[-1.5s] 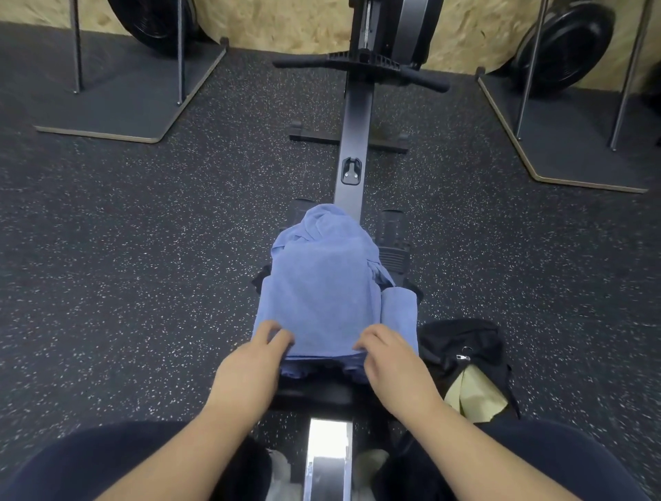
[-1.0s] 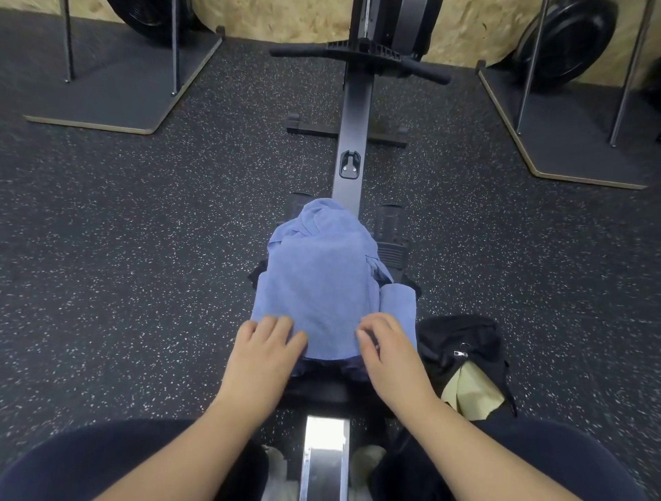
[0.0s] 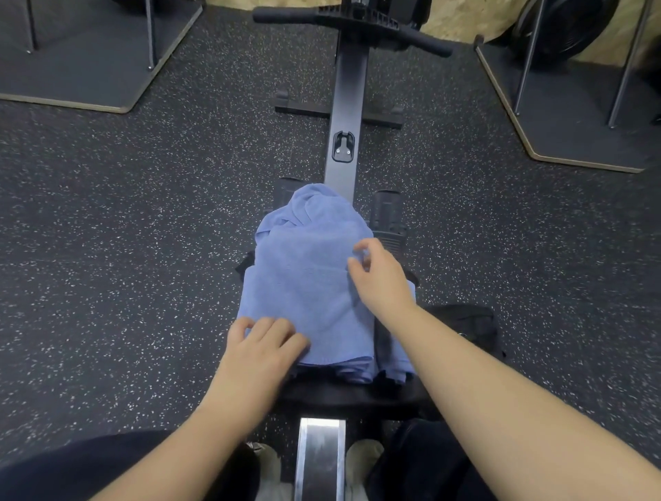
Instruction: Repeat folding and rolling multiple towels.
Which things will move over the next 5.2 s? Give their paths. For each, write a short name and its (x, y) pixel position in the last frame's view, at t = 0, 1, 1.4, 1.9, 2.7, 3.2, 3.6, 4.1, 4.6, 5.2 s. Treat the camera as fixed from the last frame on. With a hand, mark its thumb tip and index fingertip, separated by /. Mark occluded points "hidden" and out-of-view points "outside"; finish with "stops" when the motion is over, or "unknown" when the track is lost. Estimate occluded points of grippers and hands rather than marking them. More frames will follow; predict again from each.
blue microfiber towel: (310, 292) (312, 290) (312, 287) (310, 286) (314, 284) (314, 279) (312, 275) stops
left hand: (281, 359)/(296, 352) (286, 353)/(292, 346) (258, 345)/(265, 342) (253, 310)/(253, 313) (279, 357)/(274, 325) (283, 305)/(278, 310) (276, 286)/(279, 292) (259, 294)/(271, 293) (278, 313)/(275, 292) (266, 297)/(278, 281)
right hand: (353, 259)/(354, 250) (320, 368)/(325, 353) (362, 365)/(357, 344) (351, 321)/(349, 318) (330, 347)/(337, 329) (339, 333)/(337, 321) (340, 292)/(337, 287) (344, 290)/(343, 296) (339, 317)/(335, 293) (343, 301)/(342, 292)

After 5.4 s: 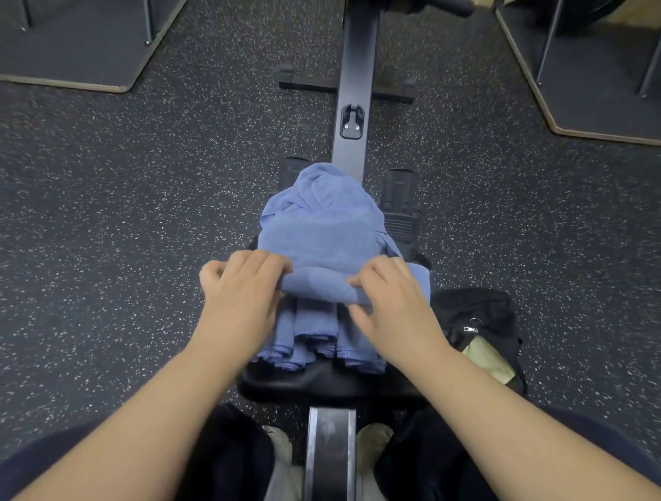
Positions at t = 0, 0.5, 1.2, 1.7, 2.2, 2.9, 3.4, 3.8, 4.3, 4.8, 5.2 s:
blue microfiber towel: (320, 261) (317, 278) (317, 288) (317, 285) (318, 283) (319, 276) (320, 271) (319, 268) (319, 264) (322, 267) (319, 274)
left hand: (273, 291)/(286, 275) (268, 325)/(282, 303) (291, 325)/(288, 310) (286, 319)/(285, 313) (295, 349)/(298, 315) (296, 292)/(300, 295) (298, 313)/(303, 293) (296, 311)/(303, 275) (291, 288)/(302, 267) (285, 285)/(306, 264) (279, 299)/(306, 279)
right hand: (357, 299)/(356, 286) (358, 327)/(355, 311) (346, 336)/(340, 315) (352, 318)/(350, 320) (351, 310)/(351, 309) (349, 316)/(336, 301) (347, 303)/(335, 286) (343, 296)/(337, 289) (350, 296)/(337, 271) (361, 305)/(350, 279) (362, 317)/(350, 291)

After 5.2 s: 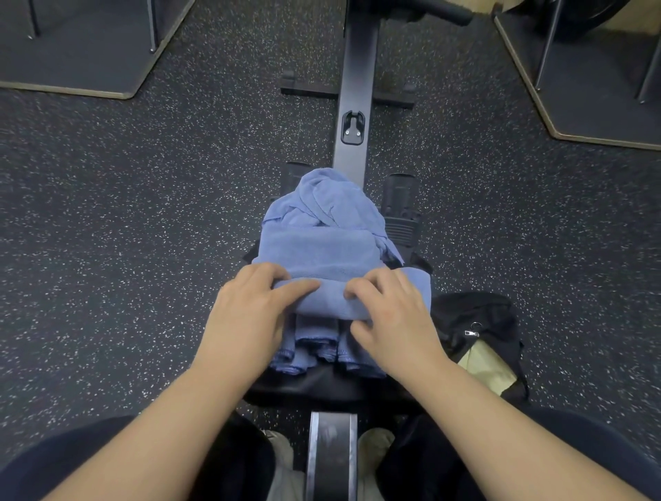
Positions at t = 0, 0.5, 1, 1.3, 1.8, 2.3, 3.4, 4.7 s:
blue microfiber towel: (321, 278) (323, 299) (324, 293) (325, 290) (323, 286) (322, 277) (317, 257) (308, 238)
left hand: (282, 302)/(308, 283) (282, 320)/(317, 299) (278, 315)/(306, 303) (290, 323)/(308, 305) (280, 330)/(302, 284) (299, 295)/(307, 278) (312, 292)/(313, 235) (321, 263)/(319, 218)
right hand: (363, 320)/(352, 294) (361, 341)/(347, 317) (357, 309)/(344, 292) (357, 295)/(347, 293) (352, 307)/(342, 302) (354, 300)/(339, 274) (341, 289)/(330, 255) (313, 282)/(320, 242)

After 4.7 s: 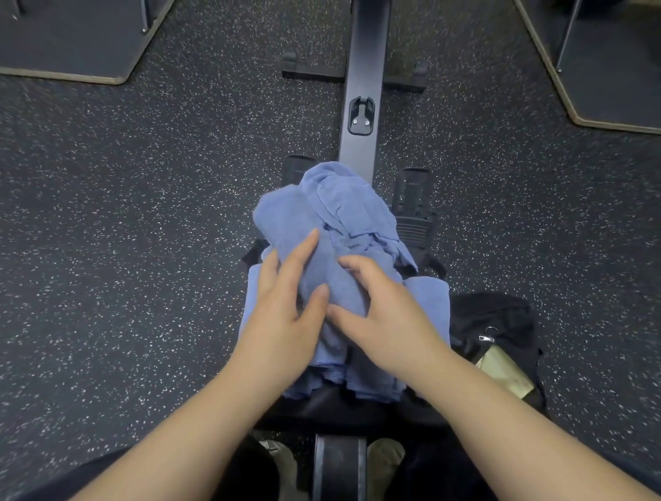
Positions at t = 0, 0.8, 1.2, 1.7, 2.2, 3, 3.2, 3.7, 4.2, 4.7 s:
blue microfiber towel: (312, 258) (401, 283) (442, 292) (415, 315) (410, 320) (416, 330) stops
blue microfiber towel: (346, 207) (346, 207) (346, 207) (346, 207) (346, 207) (346, 207) (346, 207) (328, 202) (324, 203) (322, 204)
left hand: (328, 283)/(325, 233) (417, 316)/(423, 246) (393, 324)/(410, 273) (380, 342)/(386, 292) (379, 336)/(385, 291) (336, 283)/(321, 233) (332, 282)/(314, 231) (340, 299)/(325, 248) (344, 304)/(331, 251) (344, 304)/(331, 252)
right hand: (318, 305)/(326, 255) (396, 338)/(410, 254) (437, 322)/(451, 263) (410, 340)/(422, 287) (398, 326)/(422, 280) (379, 238)/(353, 230) (364, 235)/(339, 230) (372, 239)/(371, 233) (375, 231)/(369, 231) (370, 200)/(369, 205)

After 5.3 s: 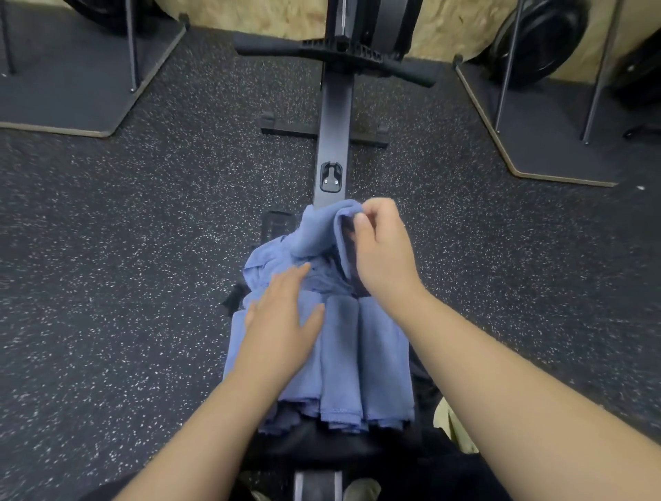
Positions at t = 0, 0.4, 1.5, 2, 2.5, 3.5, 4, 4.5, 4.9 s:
blue microfiber towel: (308, 248) (353, 228) hidden hidden hidden hidden hidden hidden hidden
left hand: (321, 302)/(307, 259) (345, 184)/(340, 167) unknown
right hand: (358, 210)/(354, 212) (390, 111)/(379, 112) unknown

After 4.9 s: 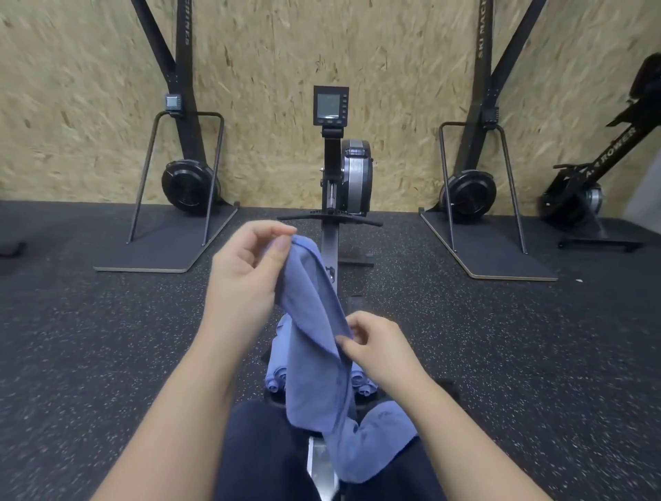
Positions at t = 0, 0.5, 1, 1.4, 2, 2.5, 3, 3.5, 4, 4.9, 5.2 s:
blue microfiber towel: (323, 367) (332, 383) (325, 392) (329, 358) (350, 396) (318, 358) (326, 375) (330, 381) (333, 387) (335, 399) (334, 402)
left hand: (288, 236)/(299, 233) (318, 297)/(331, 257) (324, 292)/(331, 295) (275, 244)/(286, 246) (344, 298)/(356, 278) (294, 263)/(305, 264) (301, 282)/(301, 282) (306, 325)/(339, 290) (328, 290)/(349, 285) (345, 298)/(345, 292) (348, 299)/(338, 292)
right hand: (336, 337)/(339, 340) (343, 302)/(341, 310) (335, 303)/(335, 301) (370, 309)/(372, 316) (348, 290)/(340, 293) (357, 304)/(359, 308) (344, 276)/(347, 299) (340, 293)/(334, 285) (340, 285)/(334, 281) (352, 295)/(325, 283) (353, 299)/(321, 287)

